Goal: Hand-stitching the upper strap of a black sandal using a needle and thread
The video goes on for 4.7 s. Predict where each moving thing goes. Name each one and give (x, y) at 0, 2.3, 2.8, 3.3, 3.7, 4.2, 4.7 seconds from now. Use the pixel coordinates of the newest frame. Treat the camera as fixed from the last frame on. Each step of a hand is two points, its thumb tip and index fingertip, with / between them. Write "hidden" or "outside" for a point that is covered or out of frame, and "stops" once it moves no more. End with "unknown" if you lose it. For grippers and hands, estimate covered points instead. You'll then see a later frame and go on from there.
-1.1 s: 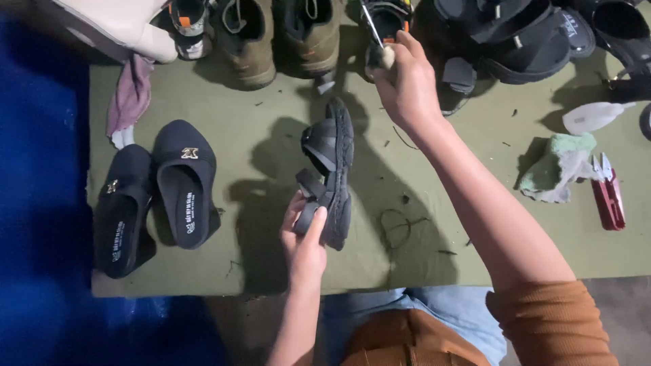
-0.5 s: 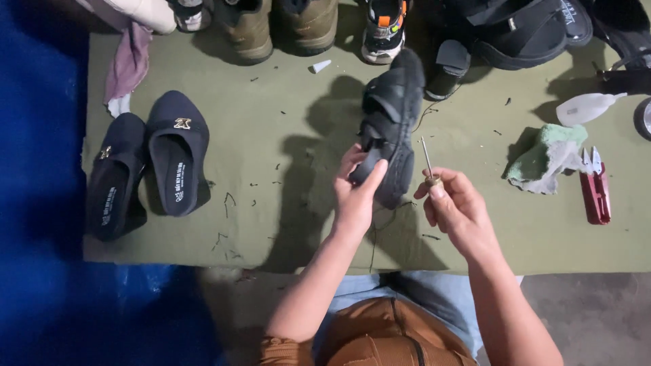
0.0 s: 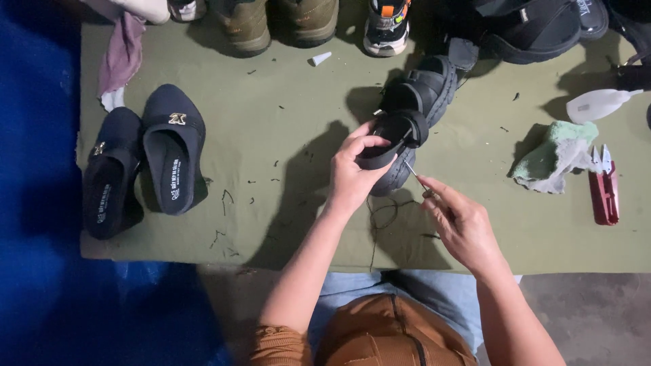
black strap sandal: (409, 122) (375, 115) (383, 121) (379, 128) (380, 131) (412, 147) (425, 151)
wooden-handled awl: (429, 191) (466, 146) stops
left hand: (398, 158)/(388, 143) (366, 150)/(357, 151) (375, 155)/(364, 155) (365, 159)/(350, 148) (367, 170)/(355, 171) (382, 183)/(358, 145) (383, 205)/(361, 169)
right hand: (427, 202)/(421, 178) (636, 1)/outside unknown

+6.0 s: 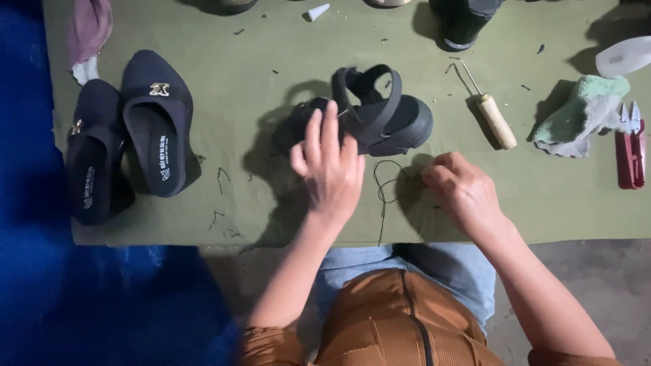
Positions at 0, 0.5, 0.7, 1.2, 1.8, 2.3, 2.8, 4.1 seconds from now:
black strap sandal: (364, 122) (356, 136) stops
length of black thread: (387, 183) (405, 181) (409, 184) (398, 189) (391, 184) (407, 179) (413, 177) (409, 195)
left hand: (347, 136)/(350, 139) (358, 163)/(357, 160) (363, 186)/(365, 174) (410, 227)/(415, 223) (402, 229)/(411, 229) (399, 216)/(412, 220) (399, 212)/(406, 213) (407, 206)/(413, 204)
right hand: (432, 182)/(431, 174) (458, 203)/(459, 197) (428, 225)/(434, 212) (408, 236)/(411, 236) (416, 233)/(399, 216) (447, 195)/(444, 191) (461, 183)/(459, 183) (420, 227)/(417, 227)

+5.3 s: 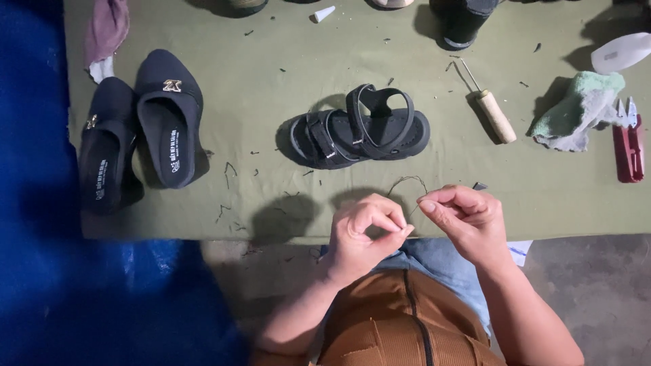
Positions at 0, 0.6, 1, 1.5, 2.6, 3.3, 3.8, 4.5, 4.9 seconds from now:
length of black thread: (409, 179) (403, 182) (411, 200) (402, 212) (357, 168) (374, 195) (368, 172) (418, 185) (440, 165)
left hand: (412, 225)/(399, 232) (398, 241)/(389, 249) (378, 229)/(380, 227) (359, 221)/(366, 223) (260, 182)/(262, 177) (278, 199)/(280, 200) (262, 180)/(264, 177) (422, 198)/(422, 171) (412, 179)/(417, 176)
right hand: (420, 202)/(421, 203) (413, 218)/(413, 218) (440, 206)/(441, 206) (429, 232)/(433, 231) (493, 139)/(497, 131) (481, 204)/(474, 198) (475, 172)/(478, 171) (423, 180)/(423, 182) (466, 156)/(467, 154)

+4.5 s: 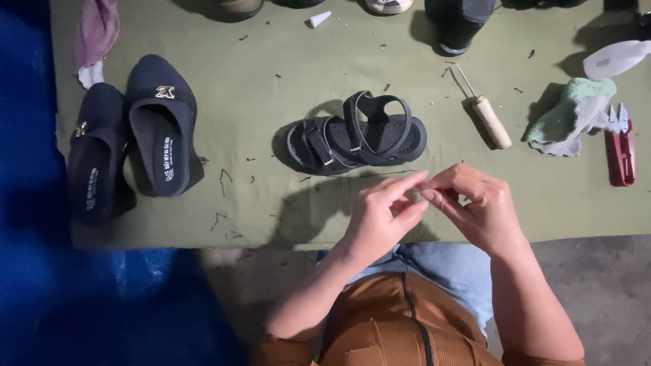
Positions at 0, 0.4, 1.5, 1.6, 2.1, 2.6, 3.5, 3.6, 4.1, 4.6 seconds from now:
length of black thread: (419, 191) (440, 171) (435, 163) (446, 163) (488, 150) (464, 137) (452, 130) (458, 130) (452, 172) (449, 172)
red thread snips: (619, 147) (619, 147) (619, 147) (634, 132) (649, 132) (644, 126) (463, 200) (480, 197) (523, 167) (530, 173)
left hand: (423, 204)/(423, 177) (413, 186)/(418, 182) (424, 168)/(431, 165) (435, 167)/(443, 165) (467, 153)/(476, 152) (448, 141)/(453, 141) (437, 156)/(449, 132) (434, 168)/(452, 134) (438, 194)/(470, 124) (444, 181)/(458, 163)
right hand: (424, 187)/(424, 189) (466, 162)/(466, 159) (618, 144)/outside (614, 152)/(643, 135) (614, 153)/(637, 132) (623, 151)/(630, 134) (465, 193)/(422, 196) (470, 196)/(437, 189) (449, 178)/(448, 161) (463, 175)/(458, 182)

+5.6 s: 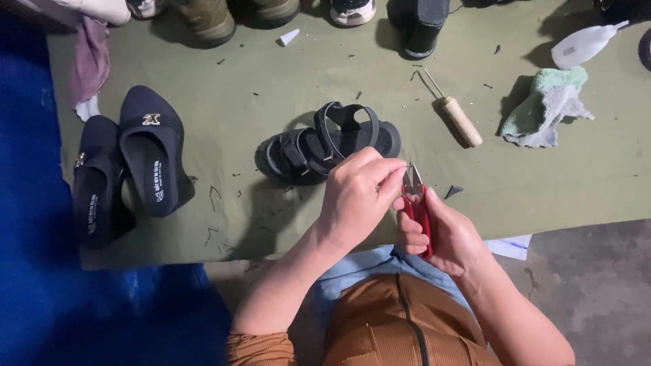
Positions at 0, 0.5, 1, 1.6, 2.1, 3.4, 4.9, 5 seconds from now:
length of black thread: (409, 168) (412, 170) (412, 174) (376, 147) (393, 152) (279, 151) (92, 235) (150, 232)
red thread snips: (417, 206) (423, 201) (428, 201) (588, 128) (552, 136) (626, 124) hidden hidden
green and grey rag: (546, 107) (546, 107) (546, 107) (546, 107) (561, 103) (590, 104) (634, 97) (634, 97)
left hand: (400, 168)/(402, 166) (402, 170)/(408, 171) (398, 172)/(406, 173) (367, 147)/(380, 149) (384, 155)/(393, 155) (260, 158)/(269, 149) (48, 255)/(93, 239) (202, 228)/(214, 227)
right hand: (432, 190)/(398, 205) (438, 188)/(411, 203) (442, 190)/(415, 204) (578, 136)/(588, 118) (543, 146)/(555, 134) (614, 131)/(613, 126) unknown

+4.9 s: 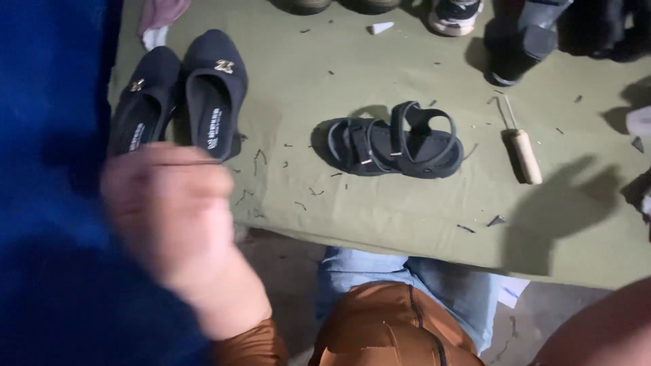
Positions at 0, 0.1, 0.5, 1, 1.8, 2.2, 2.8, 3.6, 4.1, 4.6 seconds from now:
length of black thread: (188, 164) (248, 177) (485, 232) (441, 188) (475, 206) (494, 196) (594, 179) (581, 147) stops
left hand: (163, 170)/(202, 167) (317, 189)/(336, 191) (471, 230)/(488, 227) (367, 147)/(378, 146) (473, 214)/(482, 209) (417, 181)/(430, 180) (531, 123)/(539, 123) (521, 59)/(546, 50) (487, 53)/(519, 41) (499, 57)/(523, 37)

